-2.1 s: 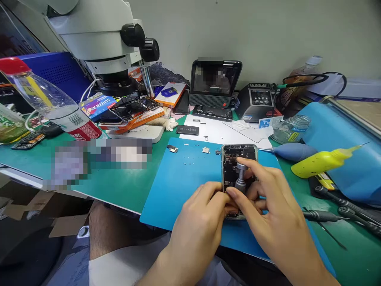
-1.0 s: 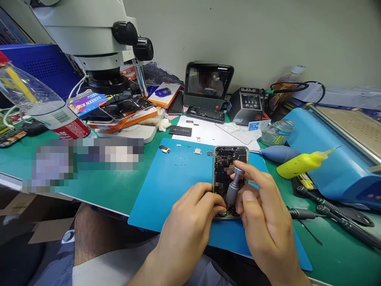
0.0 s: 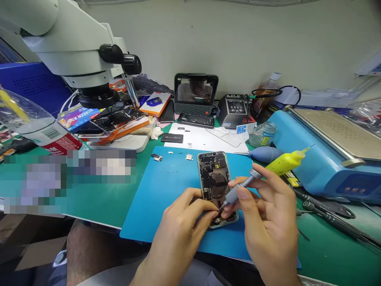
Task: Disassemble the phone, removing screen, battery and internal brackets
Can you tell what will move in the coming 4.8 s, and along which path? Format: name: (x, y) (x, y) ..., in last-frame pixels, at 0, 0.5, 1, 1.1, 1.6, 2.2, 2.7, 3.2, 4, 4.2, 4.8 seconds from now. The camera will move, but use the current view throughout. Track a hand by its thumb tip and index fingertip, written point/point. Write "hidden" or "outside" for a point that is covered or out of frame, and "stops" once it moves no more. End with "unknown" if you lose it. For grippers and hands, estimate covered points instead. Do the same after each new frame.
opened phone chassis: (217, 188) (222, 205) (220, 206) (220, 206) (220, 206) (220, 206) (220, 206) (219, 208) (209, 211) (213, 209) (209, 214)
light gray precision screwdriver: (238, 191) (287, 202) (281, 201) (280, 199) (273, 197) (273, 196) (271, 198) (275, 206) (267, 202) (267, 203) (287, 210)
left hand: (210, 208)/(218, 212) (205, 212)/(211, 222) (185, 186)/(189, 193) (173, 174)/(173, 180) (159, 164)/(165, 167) (157, 162)/(162, 166) (178, 207)/(182, 194) (220, 230)/(220, 190) (187, 231)/(185, 187) (187, 230)/(191, 185) (178, 230)/(188, 188)
right hand: (242, 188)/(255, 167) (291, 198)/(322, 183) (283, 196)/(300, 176) (280, 195)/(301, 175) (270, 190)/(294, 173) (273, 189)/(294, 170) (272, 193)/(286, 173) (279, 193)/(282, 170) (272, 191)/(281, 167) (272, 190)/(281, 166) (294, 191)/(291, 170)

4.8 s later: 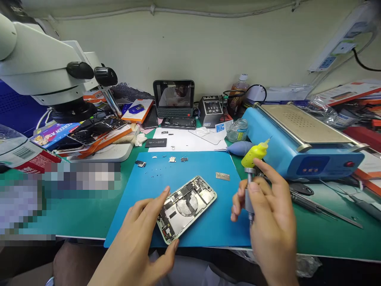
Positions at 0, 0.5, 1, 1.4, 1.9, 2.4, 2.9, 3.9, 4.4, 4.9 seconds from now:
light gray precision screwdriver: (250, 195) (287, 195) (282, 192) (259, 181) (252, 176) (243, 183) (241, 174) stops
dark gray precision screwdriver: hidden (248, 193) (248, 193) (248, 193) (248, 193) (248, 193) (245, 189) (207, 189) (195, 190) (186, 189)
left hand: (164, 229)/(168, 188) (157, 228)/(172, 192) (159, 227)/(175, 194) (157, 227)/(175, 192) (167, 224)/(169, 185) (166, 223)/(168, 182) (168, 218)/(175, 189) (202, 218)/(207, 217) (202, 218)/(207, 214) (203, 219)/(205, 218)
right hand: (251, 177)/(251, 159) (281, 196)/(276, 181) (277, 191)/(269, 182) (257, 181)/(248, 174) (251, 173)/(243, 167) (246, 174)/(236, 167) (253, 189)/(248, 183) (216, 204)/(225, 180) (213, 202)/(221, 178) (217, 202)/(216, 177)

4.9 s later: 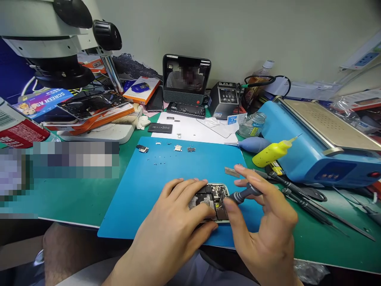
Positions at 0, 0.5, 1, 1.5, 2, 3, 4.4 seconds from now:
dark gray precision screwdriver: hidden (249, 199) (242, 195) (238, 195) (229, 202) (240, 194) (230, 192)
right hand: (232, 202)/(241, 175) (236, 200)/(256, 174) (233, 200)/(250, 176) (229, 201)/(248, 177) (234, 208)/(246, 183) (235, 202)/(255, 178) (230, 199)/(251, 175)

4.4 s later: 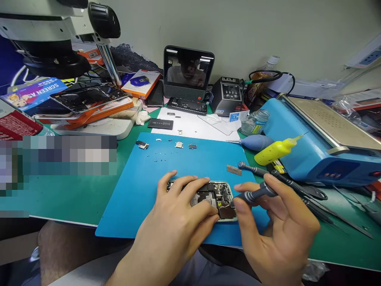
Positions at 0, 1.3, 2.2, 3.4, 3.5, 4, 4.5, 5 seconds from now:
dark gray precision screwdriver: (253, 195) (241, 195) (255, 203) (270, 198) (265, 193) (259, 192) (255, 192) (254, 192)
right hand: (234, 198)/(258, 173) (225, 198)/(245, 178) (240, 206)/(264, 181) (248, 199)/(278, 177) (247, 193)/(277, 171) (243, 193)/(268, 169) (241, 197)/(261, 171) (248, 200)/(260, 172)

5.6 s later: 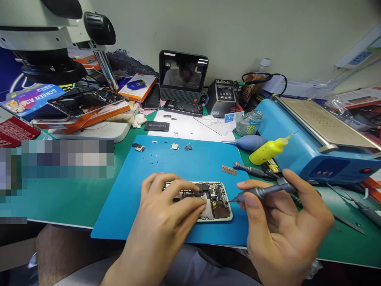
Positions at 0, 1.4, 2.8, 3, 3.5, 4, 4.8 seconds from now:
light gray precision screwdriver: (251, 170) (251, 170) (250, 168) (294, 171) (259, 201) (255, 204) (260, 200)
dark gray precision screwdriver: (262, 192) (282, 201) hidden hidden (307, 197) (307, 197) hidden
left hand: (201, 198)/(208, 203) (212, 197)/(218, 203) (205, 192)/(207, 208) (209, 196)/(213, 202) (213, 200)/(219, 203) (212, 199)/(217, 203) (229, 207)/(231, 213)
right hand: (241, 192)/(276, 167) (267, 196)/(309, 174) (248, 166)/(243, 166) (283, 171)/(281, 160) (254, 198)/(268, 179) (248, 208)/(270, 186) (258, 199)/(282, 180)

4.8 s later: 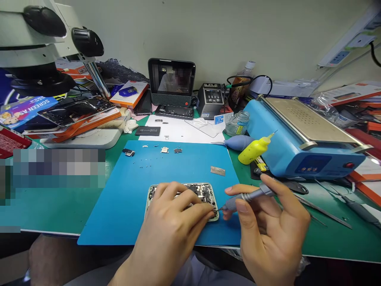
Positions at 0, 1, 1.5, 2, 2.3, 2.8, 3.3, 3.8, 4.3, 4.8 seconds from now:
light gray precision screwdriver: (243, 198) (258, 198) (261, 199) (264, 199) (271, 200) (273, 204) stops
small metal cover bracket: hidden (210, 213) (211, 215) (212, 215) (191, 162) (192, 159) (192, 156) (195, 152) stops
left hand: (211, 206)/(214, 212) (203, 203)/(208, 209) (205, 215)/(215, 223) (212, 219)/(217, 225) (189, 164)/(191, 169) (194, 159)/(194, 162) (190, 159)/(187, 163) (192, 149)/(189, 150) (189, 149)/(190, 150) (189, 145)/(191, 148)
right hand: (237, 197)/(257, 177) (248, 196)/(277, 180) (251, 195)/(280, 181) (258, 196)/(285, 184) (260, 194)/(284, 183) (260, 196)/(283, 182) (261, 198)/(284, 184) (260, 199)/(283, 184) (260, 198)/(284, 185) (263, 198)/(286, 185)

